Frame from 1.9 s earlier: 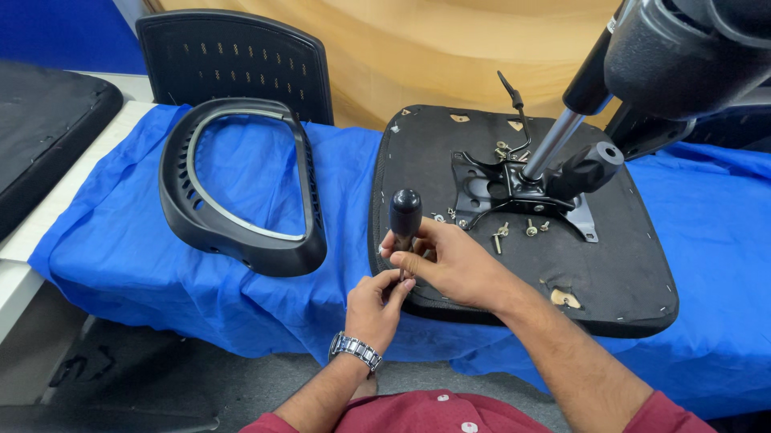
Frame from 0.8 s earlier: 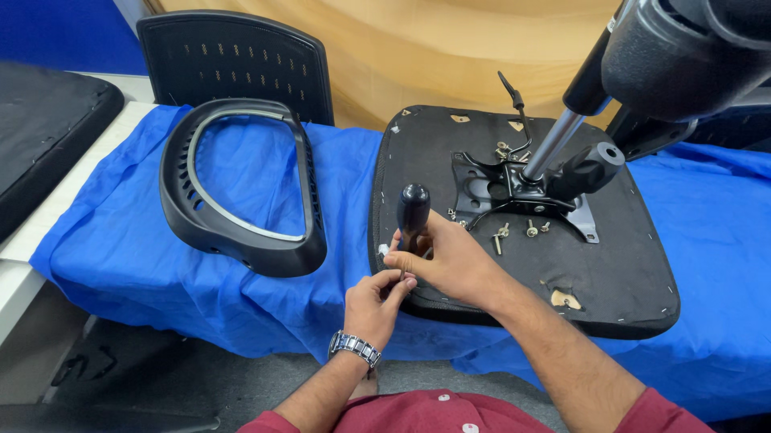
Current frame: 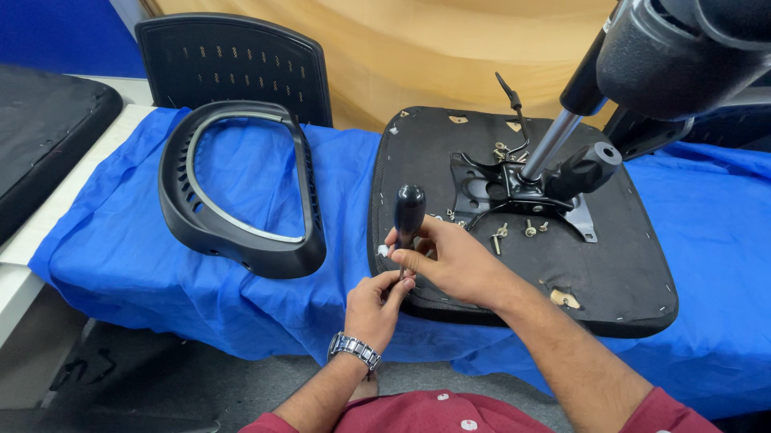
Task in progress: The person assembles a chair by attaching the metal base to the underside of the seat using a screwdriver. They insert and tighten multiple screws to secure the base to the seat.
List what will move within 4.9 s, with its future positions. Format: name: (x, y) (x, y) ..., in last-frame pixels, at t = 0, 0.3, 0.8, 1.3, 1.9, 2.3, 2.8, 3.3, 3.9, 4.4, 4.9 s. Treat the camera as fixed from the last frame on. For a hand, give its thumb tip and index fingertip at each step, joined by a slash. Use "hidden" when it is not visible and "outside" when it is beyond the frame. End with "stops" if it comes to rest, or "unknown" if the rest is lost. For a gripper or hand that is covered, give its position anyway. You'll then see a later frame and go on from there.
black-handled screwdriver: (407, 227) (411, 227) (413, 226) (411, 228) (414, 226) (414, 229) (413, 224) (414, 229) (424, 227) (409, 229) (427, 227)

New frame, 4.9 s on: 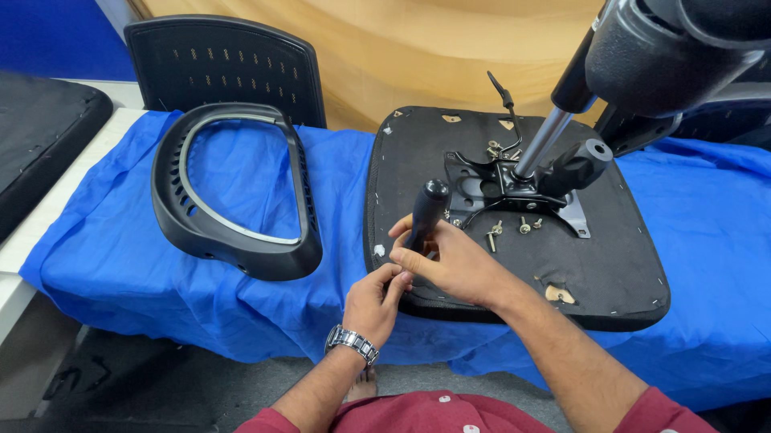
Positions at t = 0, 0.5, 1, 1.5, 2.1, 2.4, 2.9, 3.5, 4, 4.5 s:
black-handled screwdriver: (422, 224) (411, 228) (403, 228) (414, 227) (414, 222) (420, 223) (406, 222) (418, 223) stops

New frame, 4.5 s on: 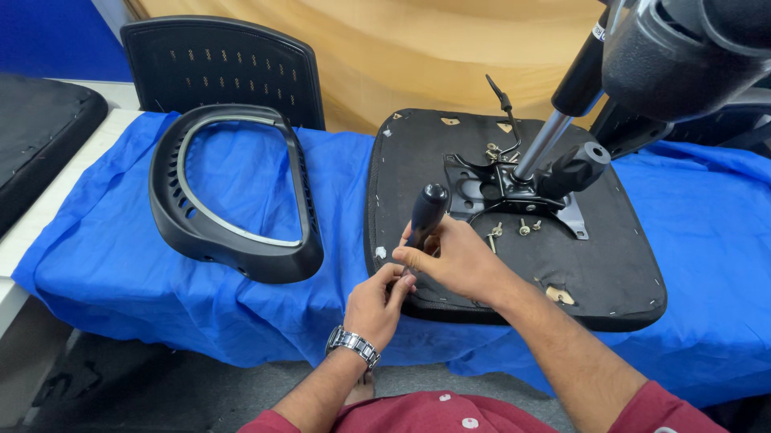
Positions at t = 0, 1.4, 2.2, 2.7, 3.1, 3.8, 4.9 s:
black-handled screwdriver: (422, 226) (415, 225) (414, 221) (418, 225) (406, 222) (418, 226) (431, 229)
right hand: (399, 255)/(407, 244) (397, 254)/(403, 238) (399, 254)/(396, 231) (395, 257)/(405, 241) (398, 258)/(396, 234) (398, 256)/(401, 245) (399, 256)/(407, 245)

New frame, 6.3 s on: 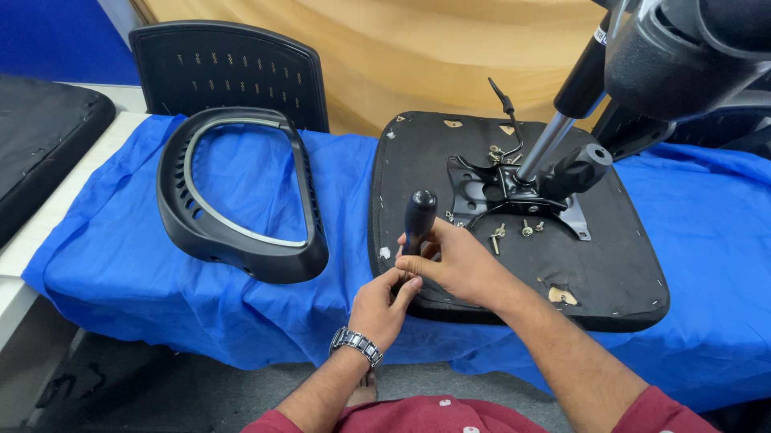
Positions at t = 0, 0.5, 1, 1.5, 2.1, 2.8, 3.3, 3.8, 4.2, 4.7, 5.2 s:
right hand: (400, 263)/(405, 243) (407, 259)/(401, 244) (401, 260)/(406, 252) (402, 260)/(403, 243) (397, 258)/(396, 240) (396, 263)/(403, 248) (397, 259)/(391, 240) (395, 265)/(404, 252) (395, 259)/(389, 240) (397, 263)/(406, 247) (395, 262)/(394, 244)

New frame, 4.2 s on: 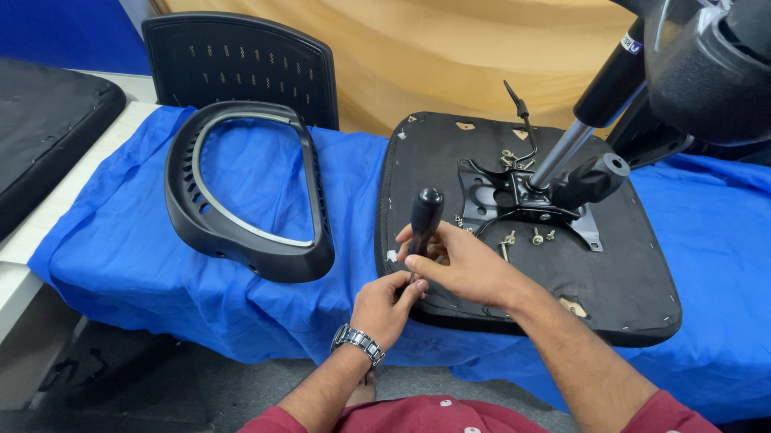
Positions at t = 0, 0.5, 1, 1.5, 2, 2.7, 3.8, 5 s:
right hand: (405, 262)/(399, 242) (407, 265)/(416, 250) (404, 265)/(403, 246) (403, 269)/(400, 239) (407, 265)/(419, 248) (407, 267)/(410, 247) (402, 265)/(398, 257) (405, 269)/(414, 255)

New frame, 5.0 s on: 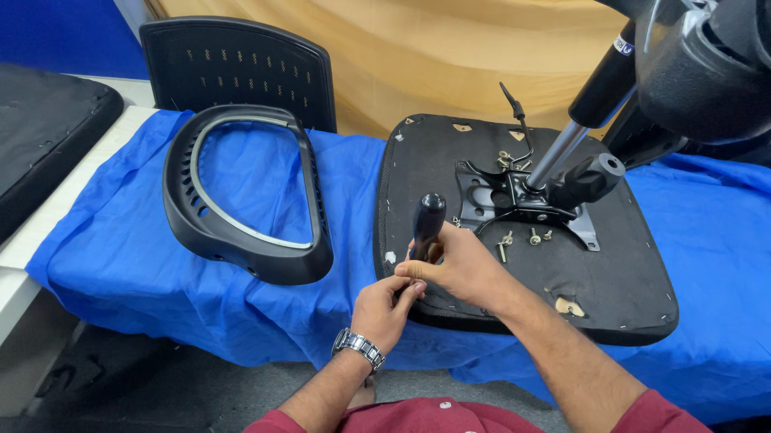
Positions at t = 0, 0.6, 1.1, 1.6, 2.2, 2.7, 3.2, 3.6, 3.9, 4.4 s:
right hand: (404, 270)/(413, 256) (402, 269)/(406, 253) (405, 263)/(407, 247) (403, 262)/(401, 251) (404, 264)/(408, 252) (407, 268)/(406, 258) (407, 267)/(403, 246) (404, 263)/(406, 246) (406, 265)/(422, 250) (413, 259)/(410, 246)

